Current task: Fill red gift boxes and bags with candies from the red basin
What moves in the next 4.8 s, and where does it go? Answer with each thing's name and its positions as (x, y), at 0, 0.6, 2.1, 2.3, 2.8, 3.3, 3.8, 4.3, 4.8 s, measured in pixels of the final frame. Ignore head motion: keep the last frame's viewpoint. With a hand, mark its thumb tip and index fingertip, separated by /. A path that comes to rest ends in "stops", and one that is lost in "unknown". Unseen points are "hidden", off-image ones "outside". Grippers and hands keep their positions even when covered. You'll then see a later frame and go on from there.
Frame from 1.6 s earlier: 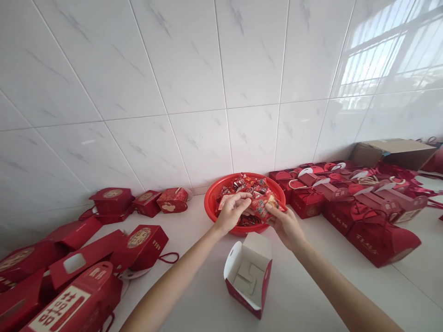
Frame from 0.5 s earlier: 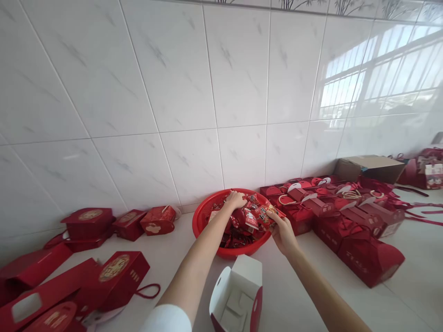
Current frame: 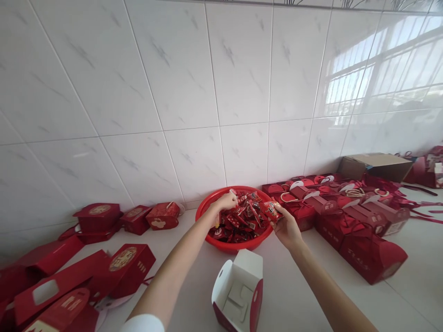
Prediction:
small red gift box with folding flaps: (238, 295) (238, 295) (238, 295) (233, 318) (232, 310) (230, 306) (232, 308) (220, 326) (231, 320)
handful of red-wrapped candies: (271, 211) (272, 211) (243, 250) (234, 309) (237, 302) (232, 301) hidden hidden hidden
left hand: (239, 201)/(236, 197) (258, 204)/(258, 207) (227, 293)/(232, 282) (218, 330)/(230, 273) (222, 325)/(230, 265) (225, 331)/(226, 273) (219, 298)/(220, 281) (216, 305)/(220, 255) (235, 316)/(234, 301)
right hand: (273, 205)/(273, 204) (276, 204)/(276, 204) (246, 264)/(239, 248) (240, 285)/(231, 276) (245, 323)/(246, 318) (254, 293)/(249, 283) (264, 301)/(261, 284) outside (241, 303)/(235, 281)

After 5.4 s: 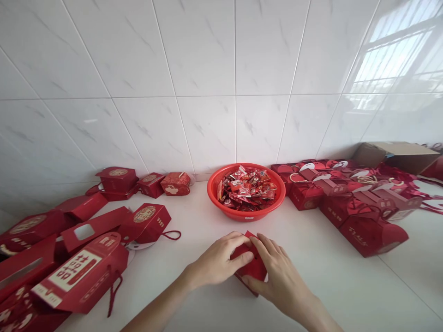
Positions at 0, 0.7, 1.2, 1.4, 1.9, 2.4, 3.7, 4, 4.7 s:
small red gift box with folding flaps: (250, 264) outside (397, 231) hidden hidden hidden hidden hidden hidden
red gift box with gold emblem and cord handles: (147, 223) (147, 223) (147, 223) (147, 223) (145, 225) (186, 235) (231, 269) (235, 270) (237, 270)
left hand: (254, 255)/(258, 246) (265, 283)/(264, 280) (262, 284)/(265, 279) (257, 285)/(263, 278) (163, 210)/(157, 193) (189, 226)/(171, 233) (237, 235)/(237, 234) (222, 252)/(236, 235) unknown
right hand: (246, 277)/(244, 239) (434, 214)/outside (387, 217)/(394, 215) unknown

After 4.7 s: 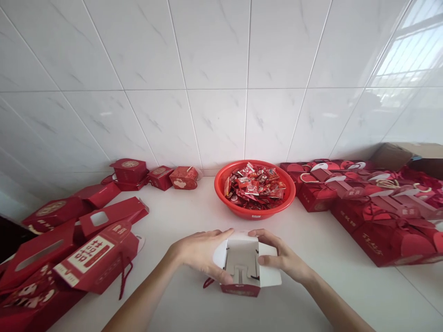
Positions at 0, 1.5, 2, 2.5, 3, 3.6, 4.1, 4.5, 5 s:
red gift box with gold emblem and cord handles: (242, 267) (244, 252) stops
bunch of red-wrapped candies: hidden hidden hidden hidden (274, 176) (258, 188) (264, 186) (268, 183) (267, 179)
right hand: (260, 260)/(250, 238) (266, 178)/(264, 178) (273, 171)/(272, 171) (275, 172)/(273, 167) (269, 179)/(268, 171) (258, 190)/(254, 185) (264, 184)/(265, 186) (271, 174)/(274, 178) (262, 176)/(267, 179)

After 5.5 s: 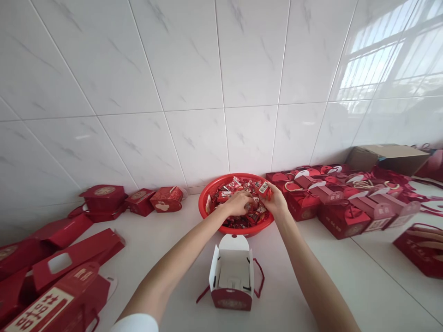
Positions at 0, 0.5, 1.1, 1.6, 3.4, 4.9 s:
left hand: (245, 208)/(254, 207) (239, 187)/(240, 180) (249, 204)/(254, 198) (247, 208)/(253, 199) (254, 188)/(258, 191) (246, 192)/(250, 186)
right hand: (264, 182)/(265, 182) (269, 178)/(268, 182) (272, 178)/(270, 183) (272, 179)/(270, 183) (262, 185)/(268, 182) (267, 181)/(269, 180)

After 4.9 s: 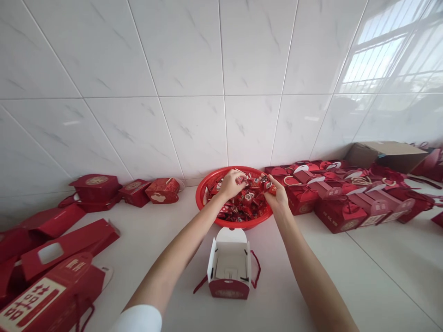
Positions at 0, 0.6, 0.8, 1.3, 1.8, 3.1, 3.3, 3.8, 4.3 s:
left hand: (244, 185)/(248, 180) (252, 219)/(253, 219) (256, 218)/(258, 218) (257, 218)/(262, 217) (252, 209)/(263, 208) (245, 212)/(255, 209) (251, 208)/(251, 212) (248, 191)/(248, 192) (232, 224)/(239, 223)
right hand: (266, 175)/(268, 174) (265, 176)/(268, 174) (265, 176)/(269, 174) (265, 177)/(268, 174) (265, 176)/(268, 174) (259, 180)/(264, 175) (262, 179)/(267, 173) (262, 178)/(267, 173) (256, 181)/(257, 171)

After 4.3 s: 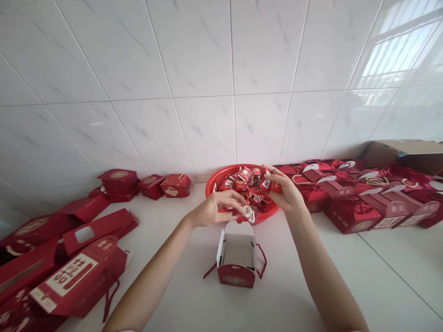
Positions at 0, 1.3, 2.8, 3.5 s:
red gift box with gold emblem and cord handles: (237, 257) (237, 257) (232, 267) (229, 275)
bunch of red-wrapped candies: (271, 184) (234, 257) hidden hidden
left hand: (239, 216)/(246, 216) (218, 231)/(226, 232) (226, 268)/(227, 237) (223, 273)/(227, 256)
right hand: (263, 177)/(264, 167) (223, 215)/(216, 224) (244, 257)/(246, 225) (242, 262)/(241, 246)

